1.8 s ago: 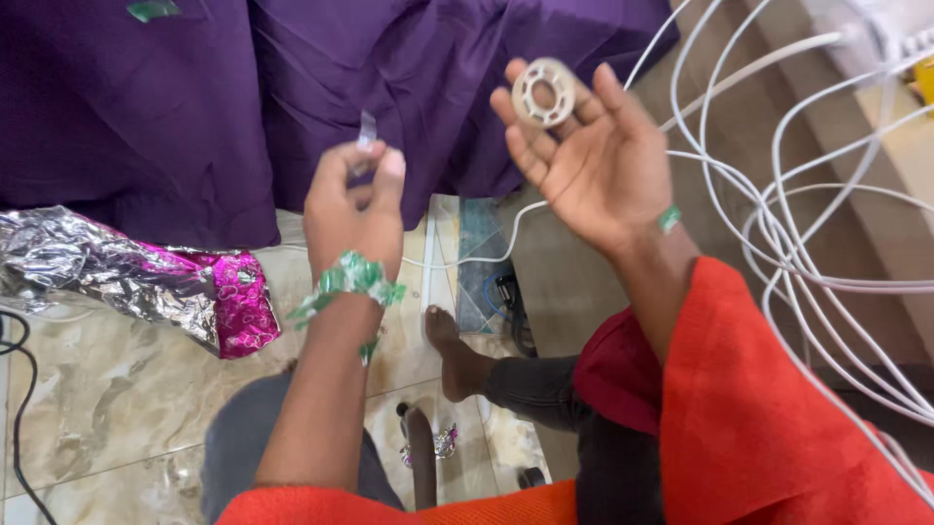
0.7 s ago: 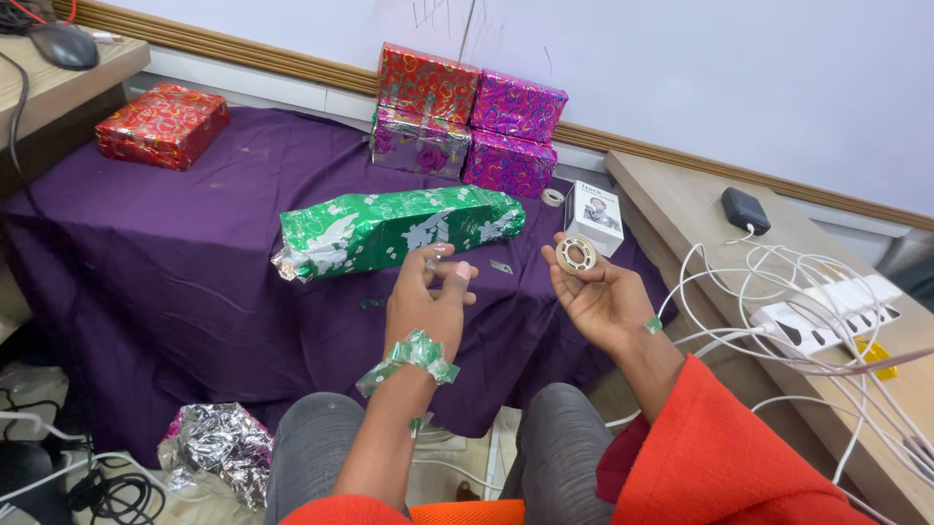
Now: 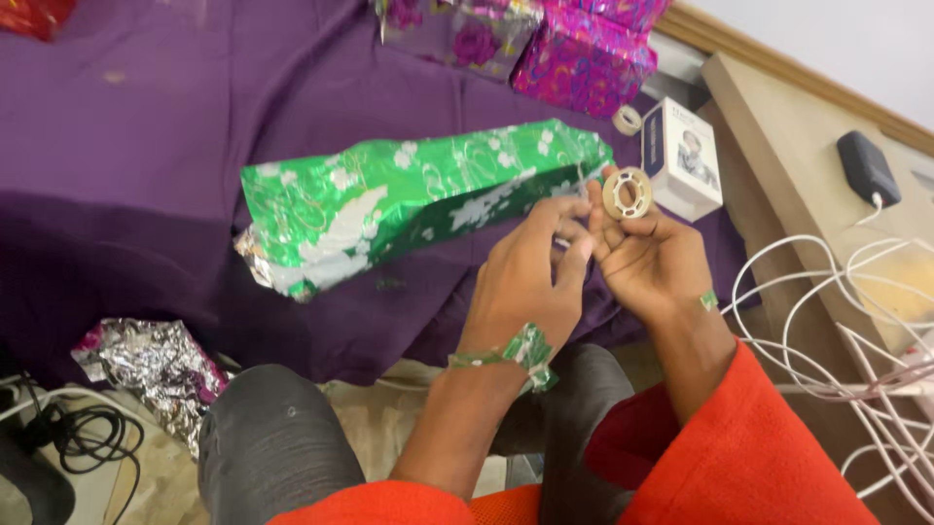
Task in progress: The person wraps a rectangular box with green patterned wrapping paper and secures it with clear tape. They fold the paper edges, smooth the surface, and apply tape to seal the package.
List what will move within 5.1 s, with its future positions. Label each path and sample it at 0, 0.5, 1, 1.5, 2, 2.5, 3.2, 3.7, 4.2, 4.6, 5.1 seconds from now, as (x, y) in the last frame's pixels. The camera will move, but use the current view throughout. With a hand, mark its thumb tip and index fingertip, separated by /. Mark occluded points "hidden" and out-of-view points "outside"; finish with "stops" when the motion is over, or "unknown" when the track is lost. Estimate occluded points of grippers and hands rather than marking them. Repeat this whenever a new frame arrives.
box wrapped in green patterned paper: (416, 197) (416, 197) (416, 197) (416, 197) (416, 197) (416, 197) (416, 197) (467, 265) (429, 244) (397, 246) (397, 246)
clear tape roll with white spoked core: (628, 194) (613, 258) (599, 275) (590, 283) (606, 258) (578, 250) (578, 250) (578, 250) (578, 250) hidden hidden
strip of clear tape: hidden hidden hidden hidden hidden (530, 292) (501, 179) (469, 199) (414, 163) (458, 135) hidden
left hand: (587, 243)/(580, 203) (526, 283)/(522, 255) (490, 293)/(493, 265) (483, 313)/(485, 291) (500, 300)/(489, 276) (520, 328)/(521, 309) (510, 251)/(491, 223) (485, 298)/(446, 202) (436, 276)/(391, 156) (473, 187)/(466, 160) (489, 215)/(494, 218)
right hand: (633, 221)/(620, 171) (624, 275)/(613, 256) (611, 283)/(594, 281) (600, 283)/(590, 284) (617, 266)/(607, 273) (614, 185)/(599, 191) (643, 213)/(620, 225) (556, 260)/(545, 242) (493, 267)/(525, 195) (527, 171)/(511, 153) (527, 197)/(508, 199)

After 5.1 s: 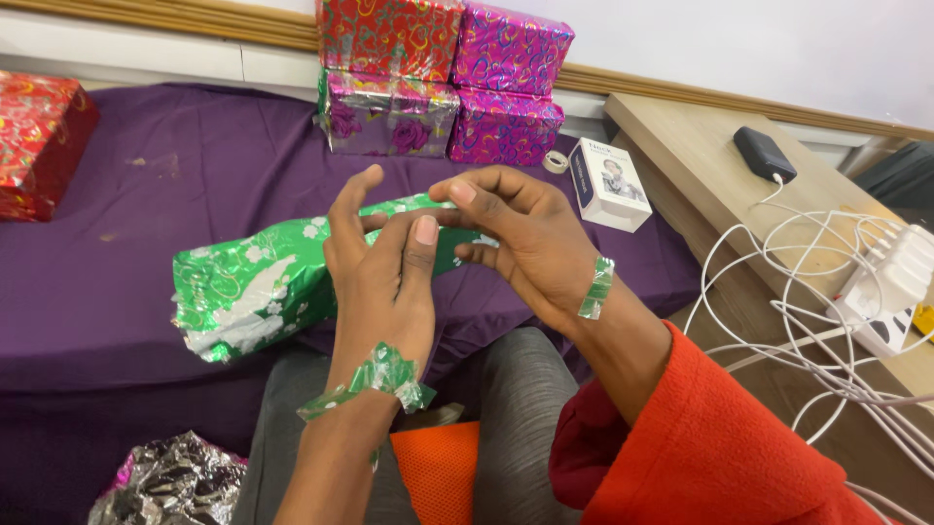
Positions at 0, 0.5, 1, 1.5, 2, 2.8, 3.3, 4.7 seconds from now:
box wrapped in green patterned paper: (324, 273) (324, 273) (370, 268) (366, 273) (392, 278) (383, 277) (389, 276) (379, 285)
strip of clear tape: hidden hidden hidden hidden (466, 186) (432, 135) (436, 121) hidden
left hand: (430, 218)/(437, 217) (420, 284)/(432, 296) (372, 292)/(361, 229) (378, 241)/(334, 242) (405, 254)/(372, 249) (378, 238)/(362, 242) (371, 239)/(361, 250) (401, 275)/(384, 244)
right hand: (468, 188)/(448, 193) (531, 202)/(517, 195) (491, 236)/(507, 163) (487, 221)/(498, 147) (480, 241)/(496, 175) (418, 269)/(457, 145) (409, 250)/(456, 128) (421, 228)/(460, 139)

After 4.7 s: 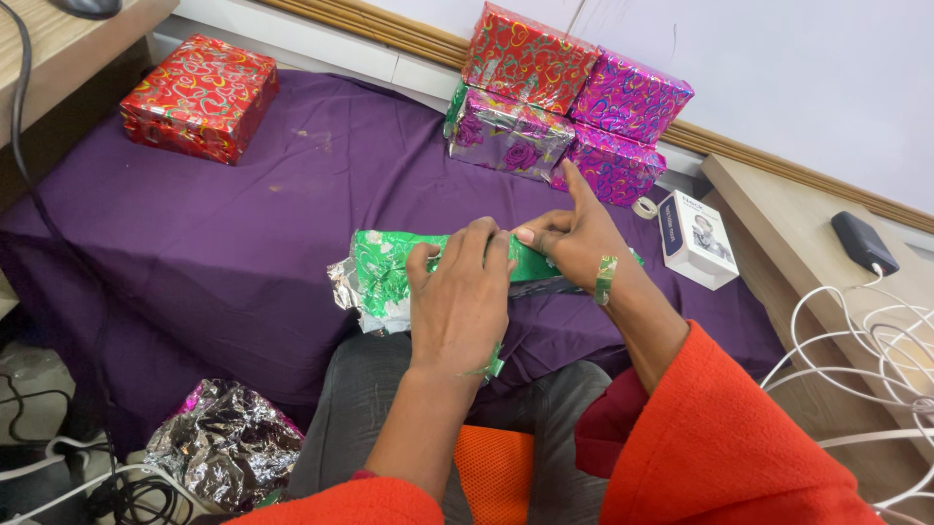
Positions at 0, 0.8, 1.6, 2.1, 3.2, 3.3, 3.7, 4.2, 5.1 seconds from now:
box wrapped in green patterned paper: (489, 268) (504, 269) (499, 269) (496, 270) (503, 280) (511, 283) (518, 293) stops
left hand: (510, 264)/(503, 234) (496, 285)/(488, 230) (498, 285)/(471, 211) (500, 286)/(488, 216) (504, 299)/(493, 261) (502, 300)/(492, 263) (503, 307)/(496, 272) stops
right hand: (523, 233)/(573, 164) (569, 194)/(574, 157) (536, 214)/(509, 214) (525, 219)/(502, 210) (497, 226)/(487, 216) (496, 228)/(489, 219) (492, 231)/(488, 232) (494, 241)/(492, 249) (495, 245)/(493, 259)

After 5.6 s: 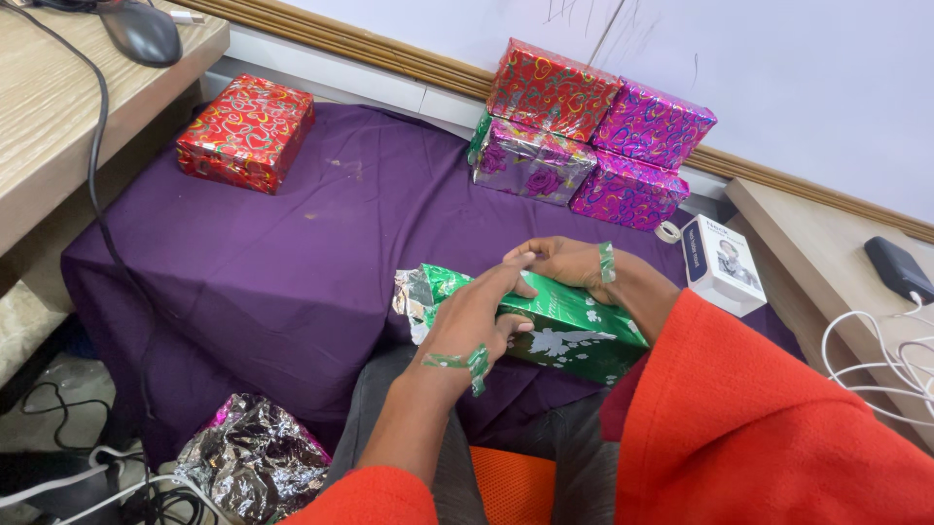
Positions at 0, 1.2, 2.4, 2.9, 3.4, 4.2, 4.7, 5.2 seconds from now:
box wrapped in green patterned paper: (537, 319) (550, 317) (549, 259) (536, 277) (510, 278) (512, 239) stops
clear tape roll with white spoked core: hidden hidden (650, 293) (650, 293) (650, 293) (668, 285) (619, 317) (570, 291)
left hand: (527, 329)/(523, 290) (503, 315)/(515, 268) (554, 328)/(543, 277) (526, 325)/(545, 284) (505, 320)/(506, 271) (601, 318)/(585, 281) (623, 325)/(594, 291) (572, 309)/(541, 254)
right hand: (520, 269)/(510, 264) (602, 275)/(593, 295) (581, 319)/(575, 295) (621, 318)/(620, 293) (641, 320)/(653, 290) (666, 297)/(663, 295) (656, 355)/(636, 340) (615, 348)/(615, 332)

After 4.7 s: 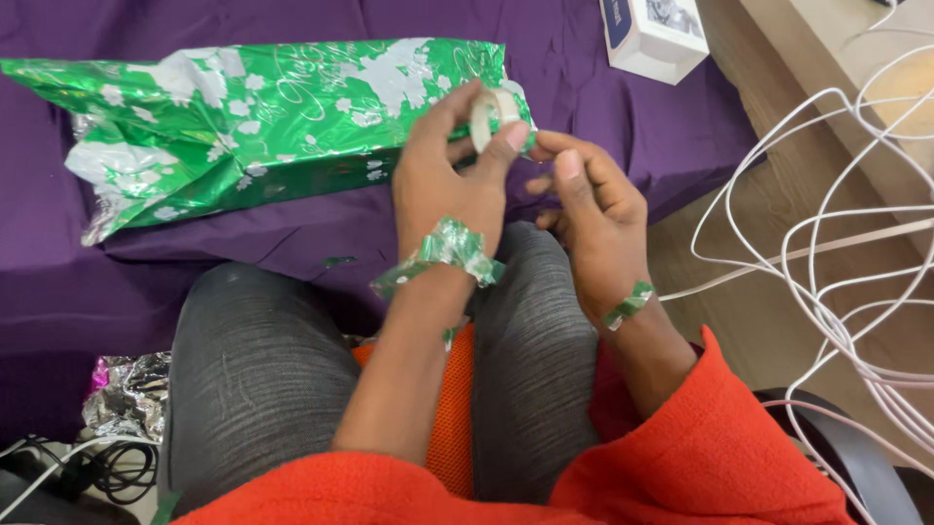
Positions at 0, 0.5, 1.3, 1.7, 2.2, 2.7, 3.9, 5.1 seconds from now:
clear tape roll with white spoked core: (495, 121) (409, 95) (502, 0) (517, 23) (540, 104) (527, 85) (502, 119) (531, 207)
left hand: (516, 130)/(471, 84) (440, 124)/(364, 37) (531, 62)/outside (535, 79)/outside (546, 149)/(518, 43) (529, 132)/(511, 26) (507, 165)/(502, 44) (537, 147)/(561, 144)
right hand: (569, 162)/(543, 145) (524, 162)/(522, 138) (601, 65)/(583, 57) outside (563, 51)/(551, 72) (593, 27)/(577, 56) (544, 81)/(541, 89) (573, 110)/(570, 133)

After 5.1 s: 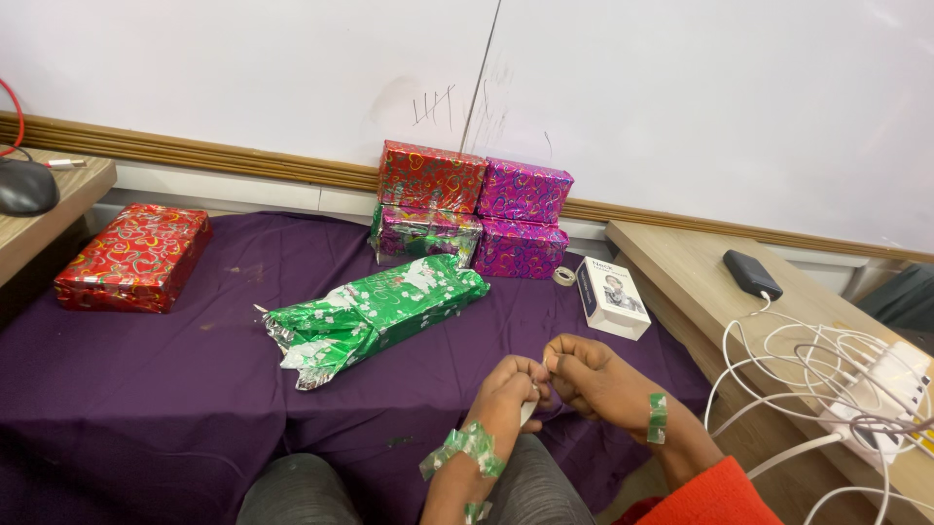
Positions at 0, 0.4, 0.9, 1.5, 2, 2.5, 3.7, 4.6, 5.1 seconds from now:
clear tape roll with white spoked core: (527, 411) (520, 416) (511, 423) (506, 416) (524, 423) (533, 394) (540, 417) (542, 439) (546, 422)
left hand: (531, 381)/(547, 381) (525, 371)/(527, 389) (521, 372)/(542, 386) (501, 364)/(515, 387) (497, 379)/(521, 400) (566, 391)/(547, 365) (548, 400)/(558, 396) (554, 413)/(547, 405) (566, 427)/(576, 402)
right hand: (552, 362)/(553, 374) (548, 365)/(539, 362) (538, 379)/(528, 370) (535, 383)/(529, 384) (557, 366)/(551, 352) (568, 367)/(567, 340) (583, 364)/(577, 350) (583, 371)/(577, 359) (588, 369)/(582, 356)

